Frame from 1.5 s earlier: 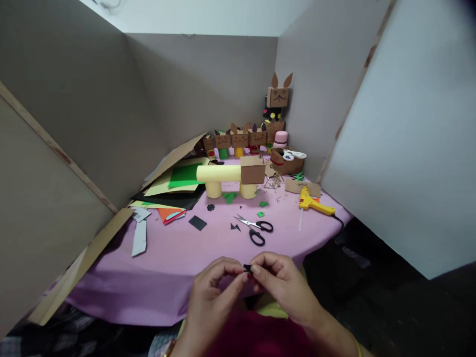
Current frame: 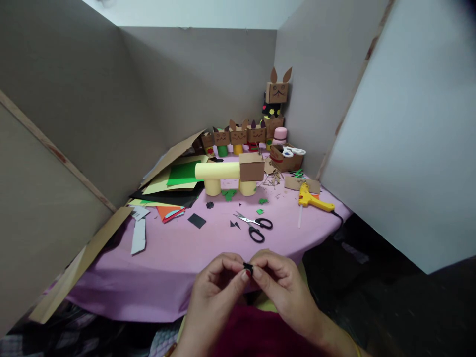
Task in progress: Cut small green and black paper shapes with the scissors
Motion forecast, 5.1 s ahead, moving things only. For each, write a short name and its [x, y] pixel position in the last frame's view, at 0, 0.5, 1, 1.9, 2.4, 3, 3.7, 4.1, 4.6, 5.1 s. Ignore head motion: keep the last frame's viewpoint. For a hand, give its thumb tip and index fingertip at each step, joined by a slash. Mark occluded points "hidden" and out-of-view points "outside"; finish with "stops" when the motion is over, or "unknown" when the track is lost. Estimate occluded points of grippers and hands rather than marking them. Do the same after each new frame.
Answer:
small black paper piece: [248, 267] [248, 266] [250, 266] [249, 263] [234, 239] stops
left hand: [249, 272]/[244, 275] [249, 268]/[243, 272] [250, 272]/[243, 275] [250, 267]/[248, 267] [234, 241]/[235, 244] [230, 233]/[232, 227] [236, 236]/[237, 243] [235, 236]/[237, 242] [235, 237]/[237, 234] [235, 237]/[237, 240]
right hand: [253, 269]/[252, 284] [255, 270]/[251, 284] [254, 269]/[250, 281] [254, 267]/[252, 280] [240, 241]/[235, 246] [240, 236]/[239, 241] [241, 235]/[241, 241] [239, 236]/[239, 242] stops

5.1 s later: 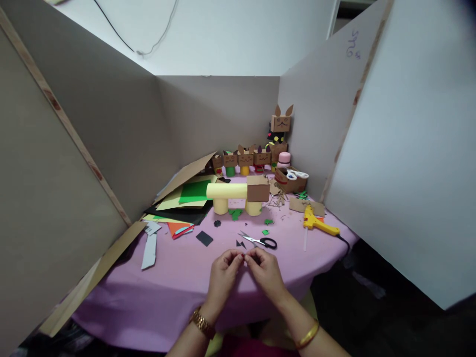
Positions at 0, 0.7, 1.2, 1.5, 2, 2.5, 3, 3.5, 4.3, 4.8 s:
left hand: [244, 256]/[245, 259] [241, 255]/[241, 248] [245, 256]/[245, 264] [246, 257]/[245, 267] [246, 257]/[245, 269] [241, 253]/[239, 266] [244, 253]/[243, 264] [245, 255]/[240, 269] [243, 256]/[243, 267] [244, 257]/[245, 268]

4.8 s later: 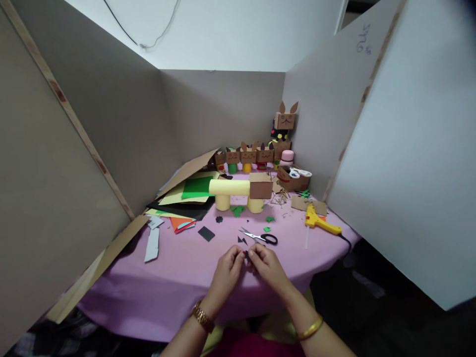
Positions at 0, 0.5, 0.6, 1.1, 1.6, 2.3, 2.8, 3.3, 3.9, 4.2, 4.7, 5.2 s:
left hand: [246, 252]/[247, 263] [247, 260]/[251, 254] [247, 263]/[253, 258] [246, 262]/[250, 263] [244, 263]/[250, 265] [245, 258]/[247, 263] [245, 256]/[248, 256] [245, 256]/[248, 260] [245, 256]/[249, 255] [246, 257]/[249, 260] stops

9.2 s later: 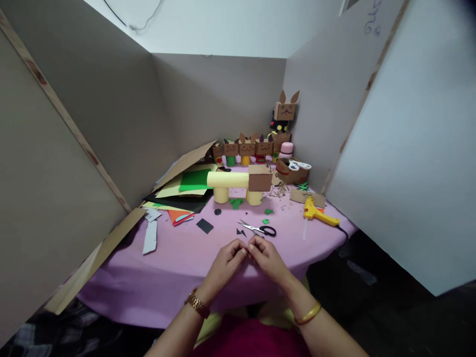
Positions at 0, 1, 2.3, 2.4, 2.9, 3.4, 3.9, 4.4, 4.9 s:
left hand: [247, 250]/[248, 257] [243, 244]/[246, 254] [245, 248]/[248, 256] [245, 248]/[248, 256] [246, 247]/[248, 257] [244, 246]/[246, 255] [245, 246]/[246, 254] [245, 247]/[246, 252] [241, 245]/[240, 250]
right hand: [248, 246]/[252, 253] [248, 245]/[249, 253] [247, 246]/[249, 252] [248, 244]/[249, 251] [249, 239]/[252, 248] [247, 242]/[251, 252] [248, 243]/[250, 253] [248, 245]/[250, 254] [266, 229]/[264, 227]

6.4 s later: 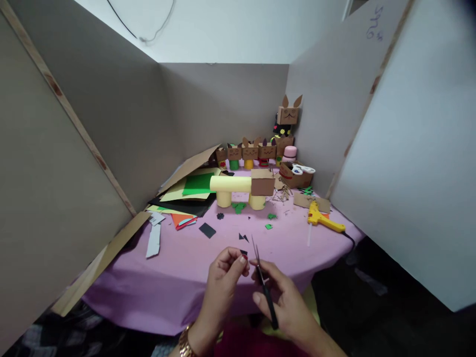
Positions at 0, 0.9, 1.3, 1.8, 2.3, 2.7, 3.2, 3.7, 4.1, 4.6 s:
small black paper piece: [244, 254] [251, 258] [252, 260] [250, 262] [252, 261] [253, 263] [251, 264] [253, 261] [251, 266] [253, 261]
left hand: [245, 257]/[245, 265] [252, 262]/[252, 269] [255, 263]/[252, 269] [253, 263]/[250, 273] [256, 264]/[255, 274] [256, 265]/[255, 277] [254, 265]/[254, 274] [257, 264]/[256, 275] [256, 265]/[251, 274] [256, 263]/[254, 271]
right hand: [252, 296]/[248, 264] [256, 296]/[252, 272] [257, 296]/[253, 276] [256, 300]/[252, 286] [256, 299]/[251, 277] [258, 299]/[253, 286] [257, 298]/[250, 282] [257, 297]/[250, 278] [257, 300]/[250, 283] [254, 297]/[248, 275]

